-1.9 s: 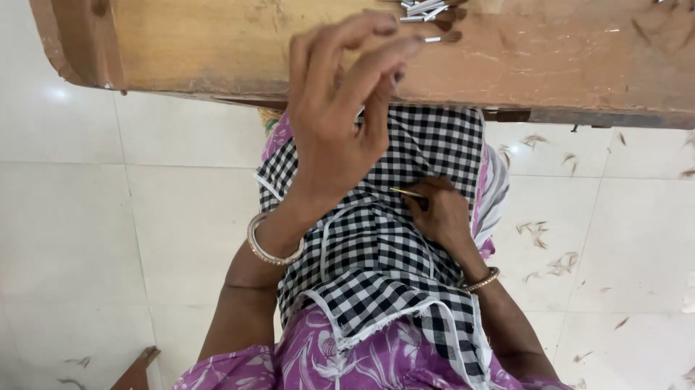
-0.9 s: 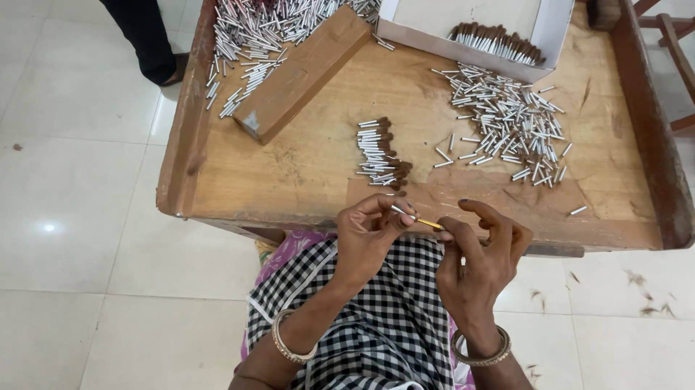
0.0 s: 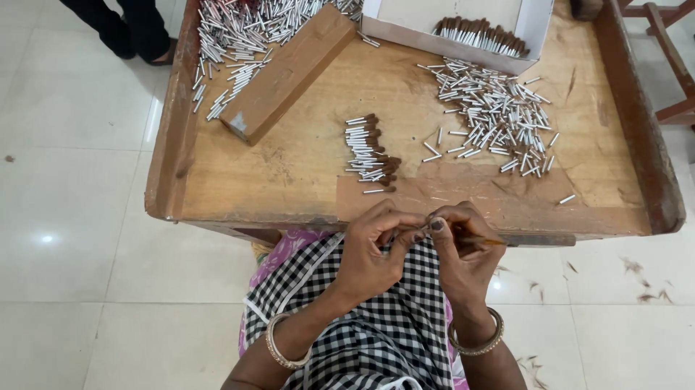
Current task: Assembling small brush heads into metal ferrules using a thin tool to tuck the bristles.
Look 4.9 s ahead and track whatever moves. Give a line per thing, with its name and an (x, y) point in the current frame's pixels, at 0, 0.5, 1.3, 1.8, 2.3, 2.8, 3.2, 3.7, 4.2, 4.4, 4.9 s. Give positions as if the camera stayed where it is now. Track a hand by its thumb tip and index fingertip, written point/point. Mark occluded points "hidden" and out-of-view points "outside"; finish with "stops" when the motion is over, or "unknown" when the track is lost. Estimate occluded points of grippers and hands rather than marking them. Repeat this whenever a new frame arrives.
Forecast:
thin yellow-tipped tool: (481, 241) (446, 245) (465, 205) (438, 210) (436, 217) (463, 222) (499, 235) (451, 250) (442, 147) (448, 171) (426, 227)
metal ferrule with brown bristles: (426, 226) (409, 216) hidden hidden hidden hidden hidden hidden hidden hidden hidden
metal ferrule with brown bristles: (431, 158) (431, 158) (428, 192) (405, 194) (406, 207) (430, 223) (426, 226) (415, 219) (396, 196) (394, 196) (406, 200)
left hand: (415, 233)/(424, 221) (416, 225)/(423, 226) (418, 189)/(422, 189) (413, 198)/(411, 192) (415, 204)/(411, 203) (423, 227)/(425, 217) (413, 231)/(427, 220) (418, 227)/(427, 228) (389, 202)/(401, 192) (389, 203)/(397, 189) (397, 210)/(402, 195)
right hand: (432, 220)/(432, 218) (417, 223)/(425, 227) (449, 198)/(461, 178) (451, 217)/(439, 206) (452, 222)/(440, 210) (439, 221)/(440, 203) (444, 224)/(439, 225) (419, 227)/(427, 229) (443, 158)/(447, 144) (429, 175)/(435, 157) (423, 203)/(421, 191)

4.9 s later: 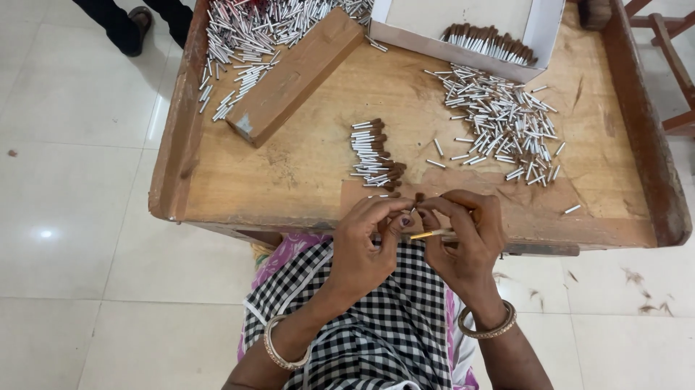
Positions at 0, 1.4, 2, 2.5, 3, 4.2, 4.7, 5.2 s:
thin yellow-tipped tool: (432, 234) (447, 202) (451, 193) (525, 211) (461, 208) (438, 219) (439, 222) (432, 226)
metal ferrule with brown bristles: (435, 164) (404, 186) (427, 178) (461, 194) (421, 174) hidden hidden hidden
metal ferrule with brown bristles: (439, 147) (439, 147) (439, 147) (440, 174) (441, 197) (407, 205) stops
left hand: (403, 216)/(410, 201) (407, 189)/(408, 183) (435, 185)/(440, 177) (443, 195)/(460, 185) (430, 191)/(437, 185) (414, 205)/(415, 203) (414, 211)/(413, 205) (417, 215)/(420, 211)
right hand: (430, 210)/(429, 199) (454, 205)/(449, 193) (468, 200)/(460, 189) (468, 192)/(468, 191) (451, 197)/(453, 196) (452, 228)/(440, 214) (456, 232)/(443, 218) (443, 231)/(436, 218)

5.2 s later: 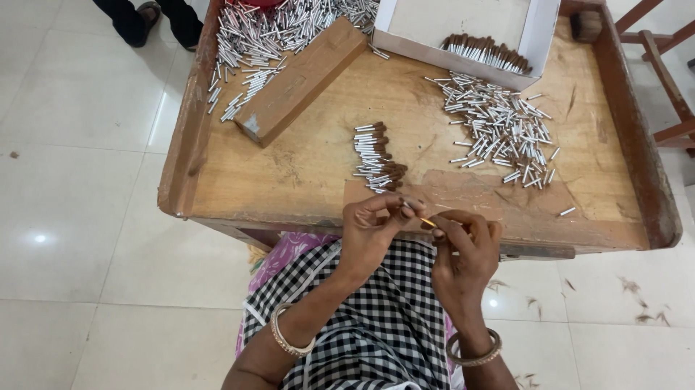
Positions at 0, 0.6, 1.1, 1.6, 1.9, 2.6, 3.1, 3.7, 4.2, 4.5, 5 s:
thin yellow-tipped tool: (433, 225) (493, 241) (435, 256) (449, 243) (456, 232) (491, 227) (483, 233) (480, 162) (478, 191) (487, 198) (493, 186)
metal ferrule with brown bristles: (408, 206) (436, 226) (418, 215) (432, 215) (433, 216) (433, 218) (431, 226) (395, 177) hidden hidden hidden
left hand: (418, 214)/(421, 210) (422, 237)/(439, 224) (421, 225)/(430, 231) (420, 228)/(427, 211) (421, 229)/(426, 212) (423, 231)/(428, 217) (426, 232)/(428, 224) (383, 184)/(390, 173) (442, 202)/(438, 176) (436, 190)/(441, 177) (440, 192)/(444, 180)
right hand: (443, 230)/(437, 217) (454, 223)/(446, 225) (426, 235)/(431, 235) (456, 229)/(452, 208) (451, 214)/(456, 207) (453, 215)/(451, 204) (436, 227)/(434, 214) (484, 173)/(485, 155) (457, 195)/(456, 190) (476, 188)/(480, 182) (479, 185)/(485, 170)

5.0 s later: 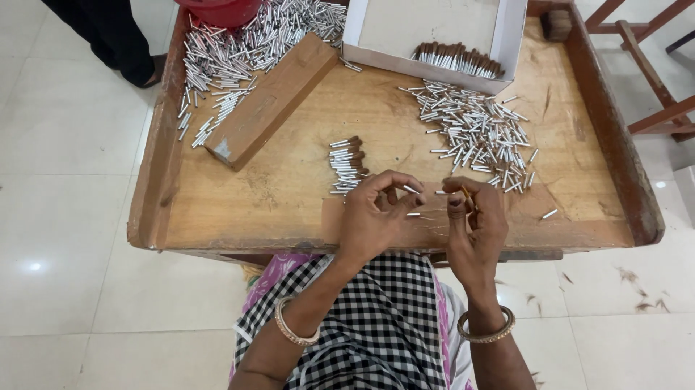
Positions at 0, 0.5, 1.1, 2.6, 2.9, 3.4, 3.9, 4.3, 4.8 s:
thin yellow-tipped tool: (467, 195) (443, 212) (420, 236) (428, 253) (464, 243) (423, 209) (438, 249) (421, 239) (413, 243)
metal ferrule with brown bristles: (412, 191) (396, 208) (392, 223) (388, 213) (412, 229) (361, 179) hidden hidden hidden
metal ferrule with brown bristles: (413, 214) (413, 214) (413, 214) (413, 214) (413, 214) (412, 217) (405, 231) (390, 224) (385, 224)
left hand: (418, 202)/(420, 190) (397, 206)/(401, 203) (400, 222)/(400, 223) (382, 221)/(388, 217) (400, 242)/(402, 228) (346, 195)/(360, 174) (401, 230)/(399, 221) (395, 228)/(394, 222) (396, 232)/(399, 226)
right hand: (453, 194)/(458, 179) (426, 222)/(423, 210) (430, 243)/(418, 227) (433, 253)/(419, 244) (420, 238)/(415, 223) (428, 218)/(425, 205) (427, 240)/(431, 213) (439, 251)/(425, 237) (429, 244)/(418, 234)

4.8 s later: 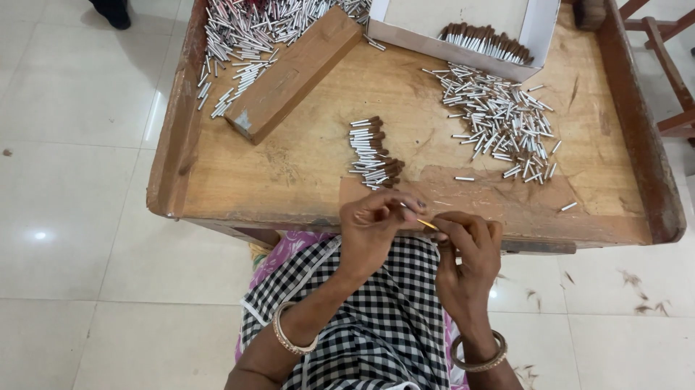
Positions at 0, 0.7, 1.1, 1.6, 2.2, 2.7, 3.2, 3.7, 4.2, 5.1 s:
thin yellow-tipped tool: (433, 227) (485, 234) (457, 199) (472, 222) (439, 218) (502, 243) (460, 253) (553, 190) (473, 231) (485, 242)
metal ferrule with brown bristles: (407, 207) (427, 214) (400, 176) hidden hidden hidden hidden hidden hidden hidden
metal ferrule with brown bristles: (464, 179) (464, 179) (464, 179) (432, 207) (415, 208) (439, 225) (427, 218) (399, 172) hidden hidden
metal ferrule with brown bristles: (568, 206) (568, 206) (568, 206) (568, 206) (568, 206) (568, 206) (568, 206) (545, 198) (438, 210) (443, 224)
left hand: (418, 216)/(423, 209) (430, 228)/(432, 224) (391, 187)/(399, 174) (424, 201)/(434, 198) (423, 209)/(422, 206) (428, 229)/(438, 219) (432, 226)/(440, 230) (392, 181)/(403, 159) (424, 207)/(430, 209) (432, 230)/(437, 219)
right hand: (450, 230)/(440, 219) (469, 222)/(448, 203) (461, 208)/(450, 197) (460, 212)/(463, 191) (454, 221)/(443, 213) (449, 219)/(446, 218) (436, 228)/(443, 232) (543, 200)/(550, 201) (456, 220)/(466, 202) (451, 225)/(452, 212)

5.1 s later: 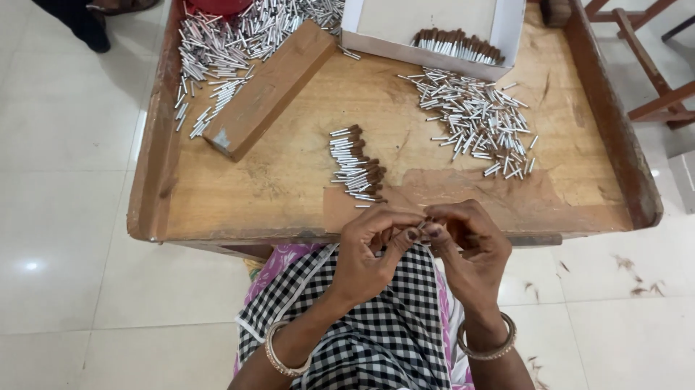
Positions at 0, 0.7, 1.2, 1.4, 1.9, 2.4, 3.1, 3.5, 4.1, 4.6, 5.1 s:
thin yellow-tipped tool: (465, 241) (481, 197) (491, 170) (436, 208) (436, 205) (496, 163) (450, 178) (460, 199) (441, 210) (470, 233) (451, 250)
metal ferrule with brown bristles: (421, 226) (414, 216) (404, 192) (404, 195) (401, 200) (383, 182) hidden hidden hidden hidden hidden
metal ferrule with brown bristles: hidden hidden hidden hidden hidden hidden (428, 181) (435, 197) (412, 199) (428, 222) (416, 216)
metal ferrule with brown bristles: hidden hidden hidden hidden hidden (493, 164) (424, 156) stops
left hand: (414, 232)/(419, 221) (415, 229)/(415, 224) (393, 206)/(391, 187) (399, 211)/(398, 192) (400, 216)/(399, 199) (374, 197)/(378, 180) (413, 199)/(414, 173) (426, 200)/(426, 191) (416, 200)/(414, 195) (421, 223)/(427, 217) (421, 227)/(425, 224)
right hand: (431, 226)/(432, 214) (417, 234)/(417, 238) (477, 184)/(479, 163) (448, 212)/(438, 201) (454, 213)/(440, 204) (502, 183)/(495, 160) (461, 190)/(450, 170) (446, 198)/(441, 191) (458, 217)/(444, 206) (440, 215)/(437, 207) (419, 225)/(425, 225)

